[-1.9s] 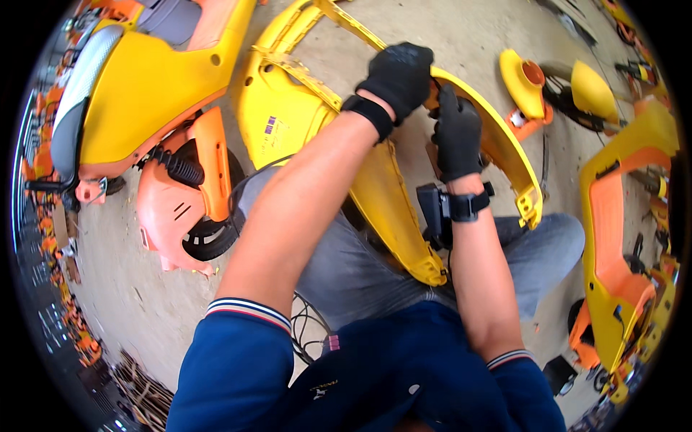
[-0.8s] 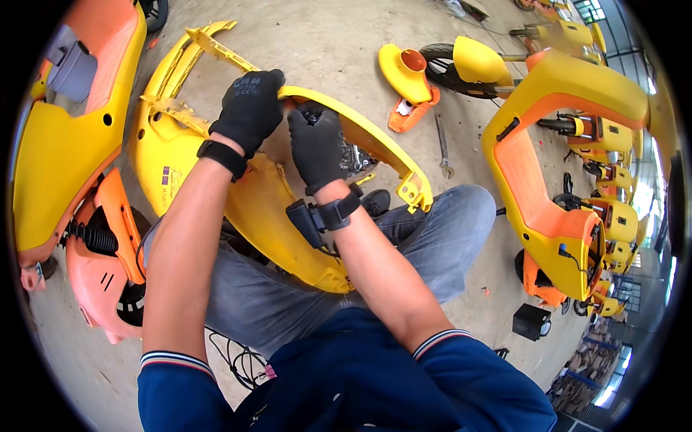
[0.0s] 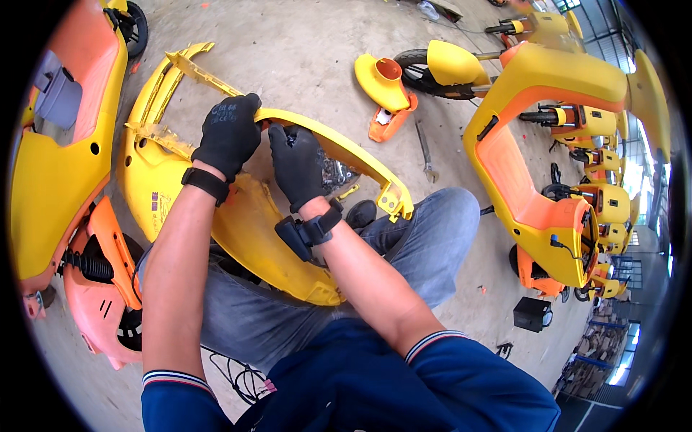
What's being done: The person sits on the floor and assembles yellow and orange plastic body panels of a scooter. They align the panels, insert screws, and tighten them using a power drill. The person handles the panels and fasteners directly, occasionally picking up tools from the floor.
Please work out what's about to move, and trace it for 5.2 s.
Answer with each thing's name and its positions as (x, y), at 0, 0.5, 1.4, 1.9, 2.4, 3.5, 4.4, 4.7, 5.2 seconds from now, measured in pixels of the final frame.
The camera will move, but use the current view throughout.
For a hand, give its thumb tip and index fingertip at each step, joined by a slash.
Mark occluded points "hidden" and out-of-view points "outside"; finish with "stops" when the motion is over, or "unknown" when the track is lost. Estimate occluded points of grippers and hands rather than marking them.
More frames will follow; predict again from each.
yellow scooter body shell with orange inner panel: (240, 192) (241, 193) (241, 206) (248, 213) (253, 210) (229, 181) (226, 164) (231, 159) (231, 136)
short screwdriver: (290, 137) (292, 137) hidden hidden hidden (333, 162) hidden hidden hidden
left hand: (261, 117)/(254, 109) (257, 118)/(256, 108) (267, 115)/(261, 107) (268, 116)/(266, 111) (273, 119)/(269, 114) (255, 100)/(249, 91) (244, 93)/(243, 91) (250, 82)/(249, 80) (230, 72)/(228, 57)
right hand: (272, 133)/(280, 133) (275, 133)/(279, 138) (281, 126)/(284, 138) (279, 133)/(288, 134) (287, 125)/(284, 140) (323, 173)/(317, 179) (344, 194)/(347, 181) (348, 180)/(349, 176) (371, 115)/(382, 93)

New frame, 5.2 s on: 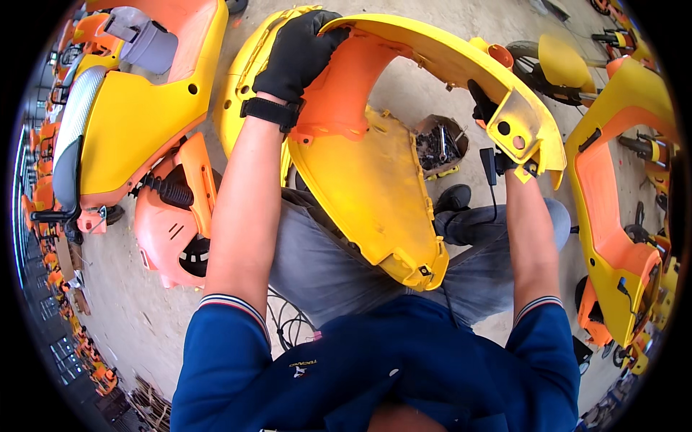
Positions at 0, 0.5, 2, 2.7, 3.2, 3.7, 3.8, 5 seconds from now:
yellow scooter body shell with orange inner panel: (341, 92) (312, 70) (365, 62) (384, 81) (376, 82) (359, 104) stops
left hand: (345, 31)/(342, 17) (233, 33)/(230, 24) (324, 82)/(289, 42) (345, 140)/(334, 120) (323, 138)/(315, 115) (321, 164)/(311, 139) (327, 162)/(317, 144) (308, 136)/(309, 127)
right hand: (482, 99)/(493, 78) outside (354, 1)/outside (328, 117)/(324, 115) (351, 105)/(338, 89) (418, 100)/(424, 88) (420, 100)/(423, 83) (458, 163)/(453, 154)

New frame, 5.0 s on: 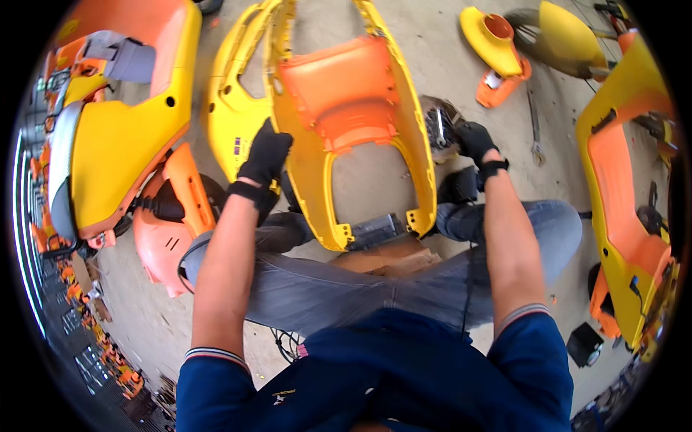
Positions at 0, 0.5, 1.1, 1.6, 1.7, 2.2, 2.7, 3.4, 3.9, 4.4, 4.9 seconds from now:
left hand: (287, 136)/(288, 125) (279, 144)/(281, 137) (272, 148)/(275, 144) (274, 148)/(276, 144) (274, 148)/(276, 142) (278, 147)/(278, 140) (276, 150)/(277, 143) (280, 151)/(281, 140) (292, 142)/(286, 135) (303, 136)/(293, 138) (388, 167)/(393, 171)
right hand: (459, 146)/(453, 137) (432, 132)/(434, 132) (426, 129)/(430, 121) (422, 127)/(425, 118) (424, 129)/(427, 118) (427, 127)/(432, 119) (424, 124)/(426, 122) (425, 121)/(425, 121) (457, 108)/(454, 104) (482, 86)/(474, 77) (396, 176)/(395, 170)

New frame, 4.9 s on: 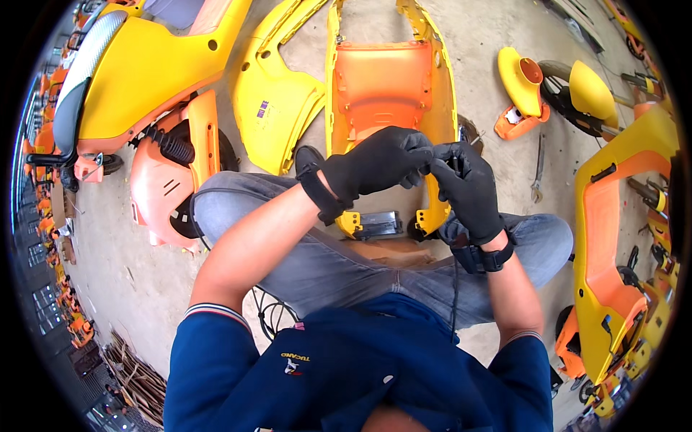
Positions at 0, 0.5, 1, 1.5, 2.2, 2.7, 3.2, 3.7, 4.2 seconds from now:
short screwdriver: (451, 163) (445, 164) (445, 160) (426, 153) (426, 149) (433, 154) (432, 154) (431, 156) (423, 155)
left hand: (431, 155)/(430, 162) (427, 153)/(425, 160) (417, 139)/(420, 144) (408, 130)/(412, 135) (406, 130)/(410, 136) (405, 134)/(409, 141) (409, 135)/(412, 140) (412, 138)/(412, 142) (415, 142)/(411, 146)
right hand: (435, 166)/(433, 161) (426, 161)/(432, 151) (434, 161)/(429, 145) (428, 166)/(423, 146) (430, 164)/(425, 147) (432, 162)/(430, 149) (433, 161)/(428, 155) (429, 165)/(430, 156) (420, 167)/(423, 156)

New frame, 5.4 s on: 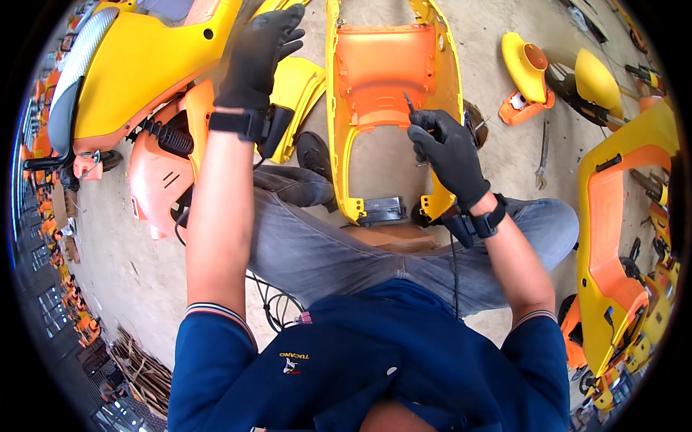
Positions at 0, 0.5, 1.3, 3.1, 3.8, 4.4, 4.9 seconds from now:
short screwdriver: (413, 110) (360, 103) (350, 96) (345, 91) (340, 93) (343, 88) hidden
small dark screw: (407, 95) (354, 89) (347, 83) hidden hidden hidden hidden
left hand: (288, 18)/(302, 13) (351, 66)/(335, 69) (339, 74)/(329, 80) stops
right hand: (413, 131)/(412, 125) (358, 113)/(360, 118) (343, 103)/(347, 112) (340, 100)/(342, 101) (340, 94)/(333, 94) (341, 83)/(342, 86) (341, 94)/(348, 101)

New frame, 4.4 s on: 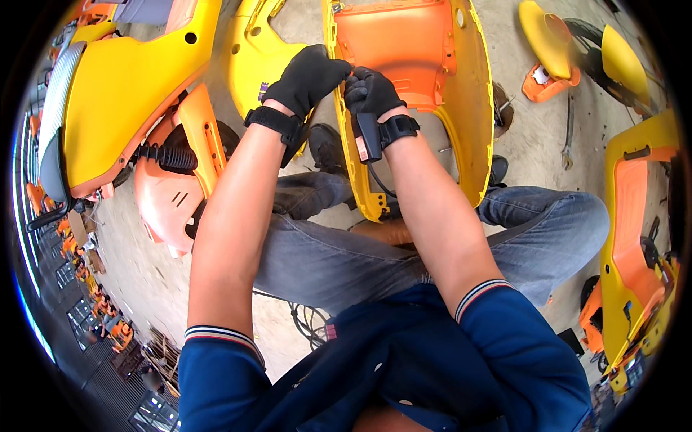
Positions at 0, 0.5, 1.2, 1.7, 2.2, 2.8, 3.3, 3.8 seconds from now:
right hand: (348, 70)/(350, 74) (349, 81)/(358, 87) (355, 75)/(366, 77) (353, 90)/(353, 86) (342, 71)/(344, 77) stops

